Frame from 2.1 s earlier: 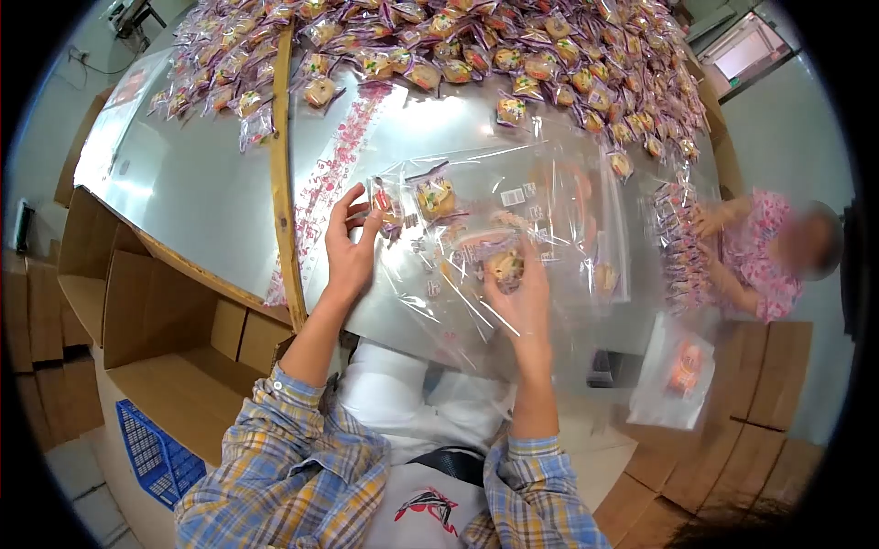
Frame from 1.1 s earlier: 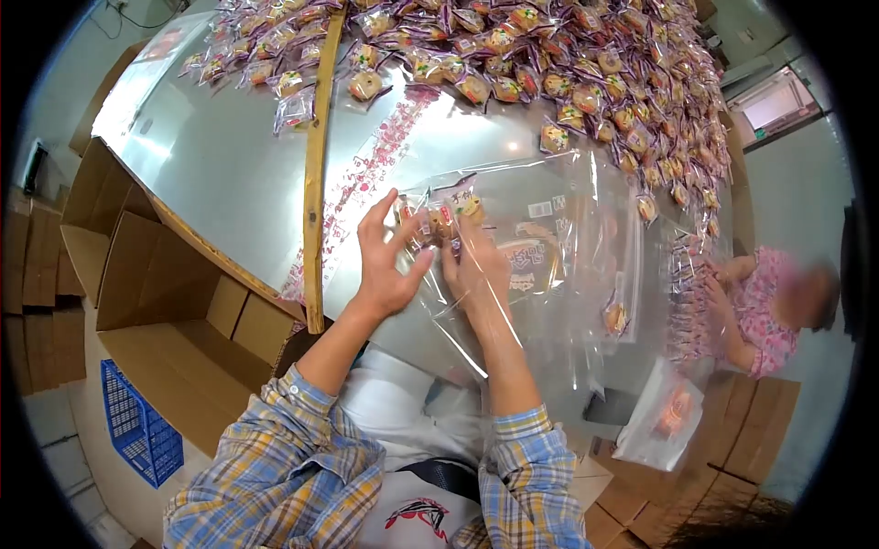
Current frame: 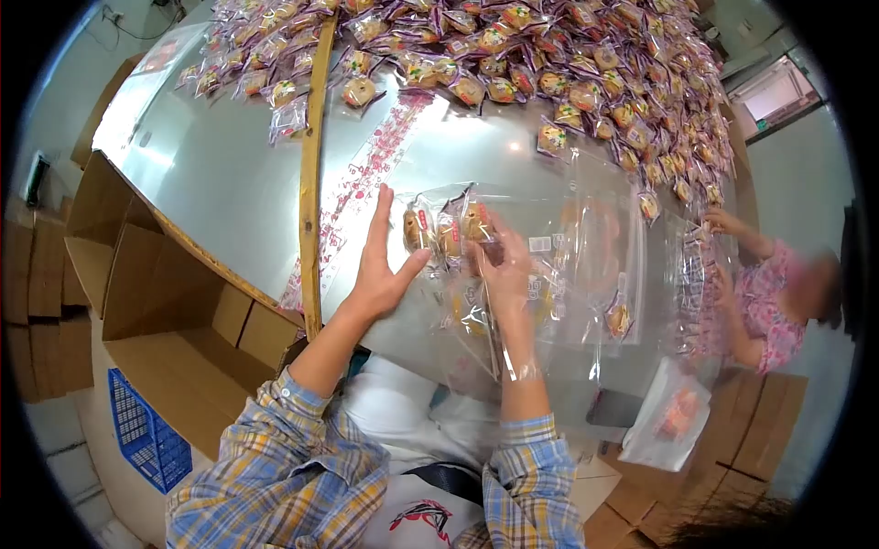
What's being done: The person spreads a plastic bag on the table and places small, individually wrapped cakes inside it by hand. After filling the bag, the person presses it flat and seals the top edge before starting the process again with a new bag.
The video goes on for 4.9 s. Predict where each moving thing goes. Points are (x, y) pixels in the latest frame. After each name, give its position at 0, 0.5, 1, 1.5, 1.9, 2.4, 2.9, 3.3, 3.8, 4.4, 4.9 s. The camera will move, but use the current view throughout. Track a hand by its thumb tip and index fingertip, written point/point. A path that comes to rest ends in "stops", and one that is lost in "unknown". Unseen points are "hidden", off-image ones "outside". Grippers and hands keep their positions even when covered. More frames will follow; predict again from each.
clear printed plastic bag: (497, 288) (499, 296) (501, 291) (503, 292) (498, 293) (496, 293) (495, 293) (478, 305) (483, 306) (511, 296) (511, 296)
handful of wrapped cakes: hidden hidden hidden hidden hidden hidden (490, 84) (476, 75) (480, 71) (670, 245) (545, 471)
left hand: (427, 253)/(389, 191) (421, 280)/(409, 230) (409, 270)/(388, 222) (388, 244)/(379, 222) (390, 233)/(380, 215) (409, 213)/(384, 188) (413, 216)/(402, 190) (414, 215)/(406, 190) (415, 215)/(407, 189) (422, 272)/(387, 230) (488, 443)/(495, 414)
right hand: (473, 247)/(490, 214) (459, 282)/(469, 235) (454, 259)/(495, 208) (473, 252)/(498, 227) (581, 420)/(576, 417) (554, 137)/(583, 130) (514, 89)/(509, 56) (450, 106)/(470, 68) (469, 89)/(478, 69) (640, 268)/(652, 234) (585, 463)/(567, 440)

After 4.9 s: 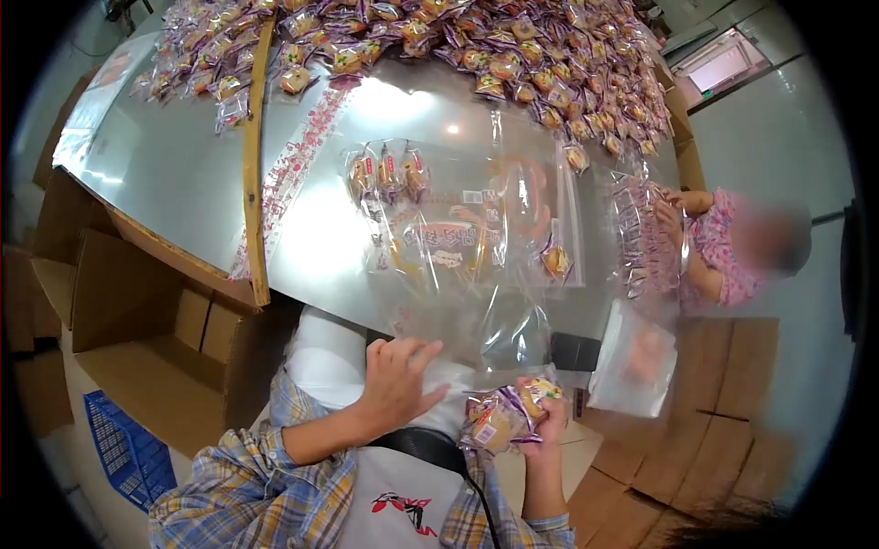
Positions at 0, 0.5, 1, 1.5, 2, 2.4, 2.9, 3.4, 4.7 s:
clear printed plastic bag: (450, 250) (438, 257) (424, 264) (424, 264) (426, 264) (426, 277) (409, 273) (401, 268) (386, 262)
small wrapped cake: (415, 173) (415, 173) (415, 173) (415, 173) (415, 173) (415, 173) (415, 173) (415, 173) (384, 177)
handful of wrapped cakes: (508, 414) (459, 391) (459, 374) (460, 360) (483, 354) (433, 290) (450, 255) (406, 261) (373, 257)
left hand: (441, 385)/(438, 346) (390, 361)/(392, 341) (338, 388)/(322, 353) (343, 347)/(331, 297) (341, 296)/(347, 270) (351, 287)/(353, 276) (328, 275)/(326, 267) (303, 280)/(300, 265) (354, 214)/(304, 191)
right hand: (547, 400)/(525, 380) (493, 365)/(465, 341) (492, 354)/(475, 329) (509, 359)/(498, 316) (516, 357)/(510, 329) (474, 297)/(463, 280) (470, 236)/(499, 233) (454, 256)/(472, 221) (395, 198)/(404, 152)

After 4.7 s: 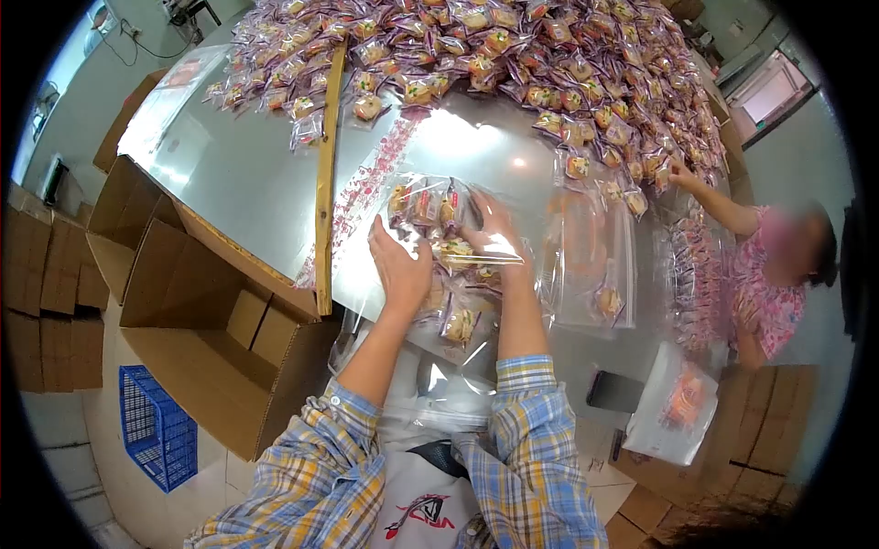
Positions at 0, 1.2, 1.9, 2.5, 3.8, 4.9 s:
clear printed plastic bag: (446, 288) (443, 284) (443, 288) (438, 275) (428, 270) (439, 270)
small wrapped cake: (400, 202) (381, 186) (377, 183) (375, 180) (364, 181) (364, 181)
small wrapped cake: (424, 205) (399, 185) hidden hidden hidden hidden
small wrapped cake: (450, 207) (436, 197) hidden hidden hidden hidden
small wrapped cake: hidden hidden hidden (445, 260) (459, 205) (439, 188)
left hand: (420, 240)/(374, 214) (414, 211)/(415, 221) (437, 225)/(433, 197) (427, 205)/(422, 170) (419, 201)/(413, 171) (444, 203)/(434, 175)
right hand: (460, 229)/(470, 185) (438, 230)/(452, 185) (442, 227)/(449, 188) (430, 268)/(441, 235) (457, 215)/(490, 188) (467, 244)/(457, 233)

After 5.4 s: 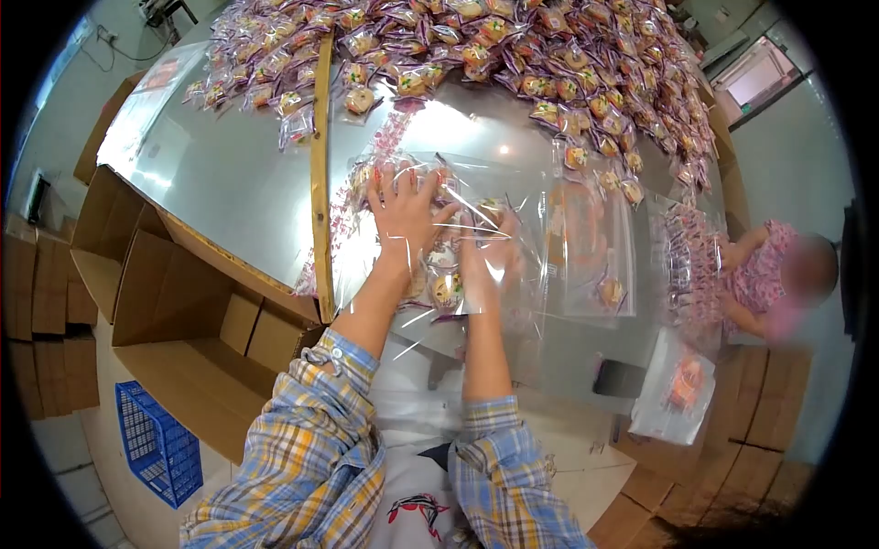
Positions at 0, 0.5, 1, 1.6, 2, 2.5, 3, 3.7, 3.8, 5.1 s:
small wrapped cake: (364, 181) (364, 181) (364, 181) (364, 181) (364, 181) (365, 175) (361, 179) (353, 177) (353, 177) (351, 200)
small wrapped cake: (486, 215) (479, 203) (470, 186) (467, 180) (468, 177) (462, 177) (456, 178) (451, 181) (452, 180) hidden
left hand: (455, 207)/(434, 171) (452, 206)/(433, 169) (450, 200)/(435, 161) (420, 220)/(413, 211) (404, 193)/(383, 180) (390, 205)/(381, 175) (397, 198)/(399, 172) (389, 203)/(404, 171) (390, 206)/(405, 173) (449, 203)/(442, 170)
right hand: (474, 225)/(501, 221) (470, 208)/(492, 183) (466, 200)/(478, 182) (466, 202)/(483, 180) (465, 206)/(481, 185) (458, 205)/(474, 181) (449, 207)/(469, 183) stops

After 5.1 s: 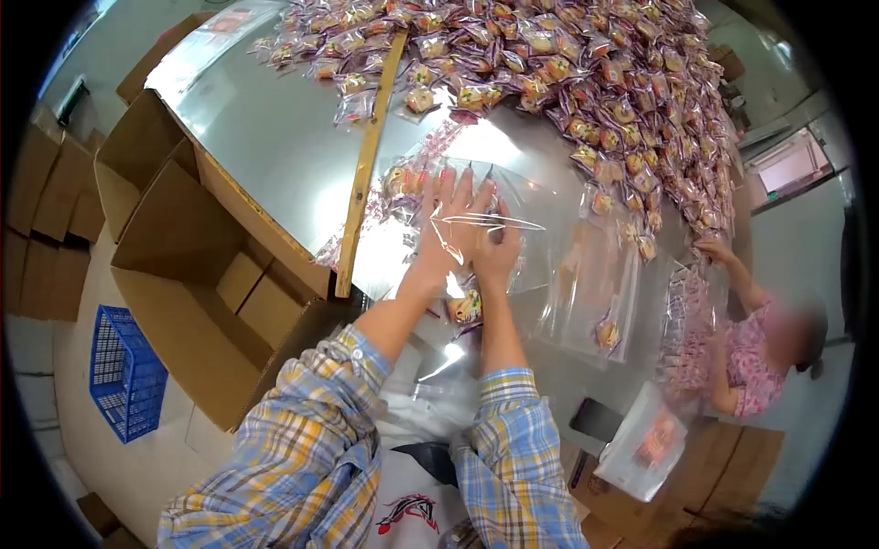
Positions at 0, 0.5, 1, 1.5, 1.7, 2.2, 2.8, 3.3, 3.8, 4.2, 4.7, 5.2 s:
clear printed plastic bag: (442, 274) (458, 275) (458, 275) (461, 272) (461, 272) (458, 264) (453, 266) (472, 298) stops
small wrapped cake: hidden hidden hidden hidden hidden hidden (461, 181) (486, 219) stops
small wrapped cake: hidden (489, 192) (489, 192) (488, 193) (487, 193) (486, 194) (482, 181) (504, 219) hidden hidden hidden (501, 221)
small wrapped cake: (466, 309) (466, 306) (510, 246) (515, 211) (516, 211) (513, 204) (505, 192) (524, 232) (524, 235) (523, 234) hidden hidden
small wrapped cake: (470, 270) (470, 270) (470, 270) (470, 270) (470, 270) (470, 270) (470, 270) (508, 300) (532, 319) (537, 294) (550, 251) (550, 246)
left hand: (485, 215)/(487, 183) (484, 221)/(488, 197) (477, 220)/(484, 194) (474, 222)/(489, 197) (474, 225)/(488, 198) (485, 223)/(487, 197) (491, 214)/(505, 191) (515, 255)/(525, 229) (514, 259)/(525, 233) (511, 258)/(524, 234) (526, 255)/(525, 228) (535, 258)/(541, 236)
right hand: (484, 219)/(499, 201) (457, 319)/(486, 292) (503, 259)/(544, 241) (512, 222)/(530, 205) (506, 206)/(536, 191) (505, 222)/(525, 196) (486, 237)/(509, 207) (441, 354)/(475, 306) (498, 313)/(514, 299) (527, 293)/(543, 279) (536, 253)/(555, 245) (497, 315)/(521, 289)

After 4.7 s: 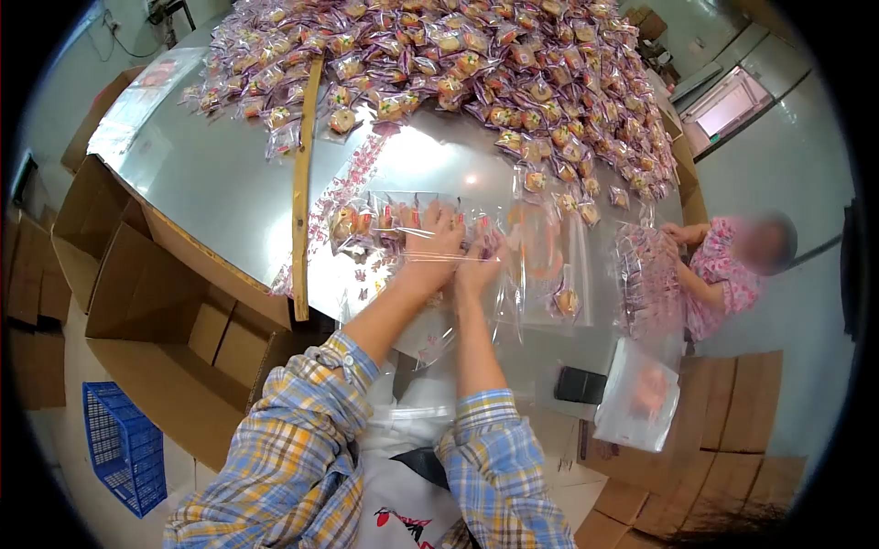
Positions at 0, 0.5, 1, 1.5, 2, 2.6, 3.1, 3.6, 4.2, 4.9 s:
small wrapped cake: (343, 222) (343, 222) (343, 222) (343, 222) (343, 222) (356, 212) (359, 212) (352, 210) stops
small wrapped cake: hidden (434, 217) (437, 225) (443, 232) (443, 232) (443, 232) (443, 232) (443, 232) (443, 232) (445, 223)
left hand: (465, 244)/(459, 219) (475, 245)/(477, 223) (480, 246)/(482, 231) (449, 317)/(460, 295) (372, 411)/(378, 388) (363, 200)/(340, 184) (365, 203)/(354, 191) (366, 205)/(354, 181) (349, 201)/(343, 190) (350, 207)/(344, 193)
right hand: (476, 240)/(493, 229) (449, 305)/(466, 275) (512, 365)/(513, 358) (451, 427)/(448, 408) (364, 262)/(365, 221) (366, 233)/(371, 206) (354, 236)/(369, 207) (357, 234)/(361, 214) (364, 235)/(376, 195) (400, 239)/(395, 209)

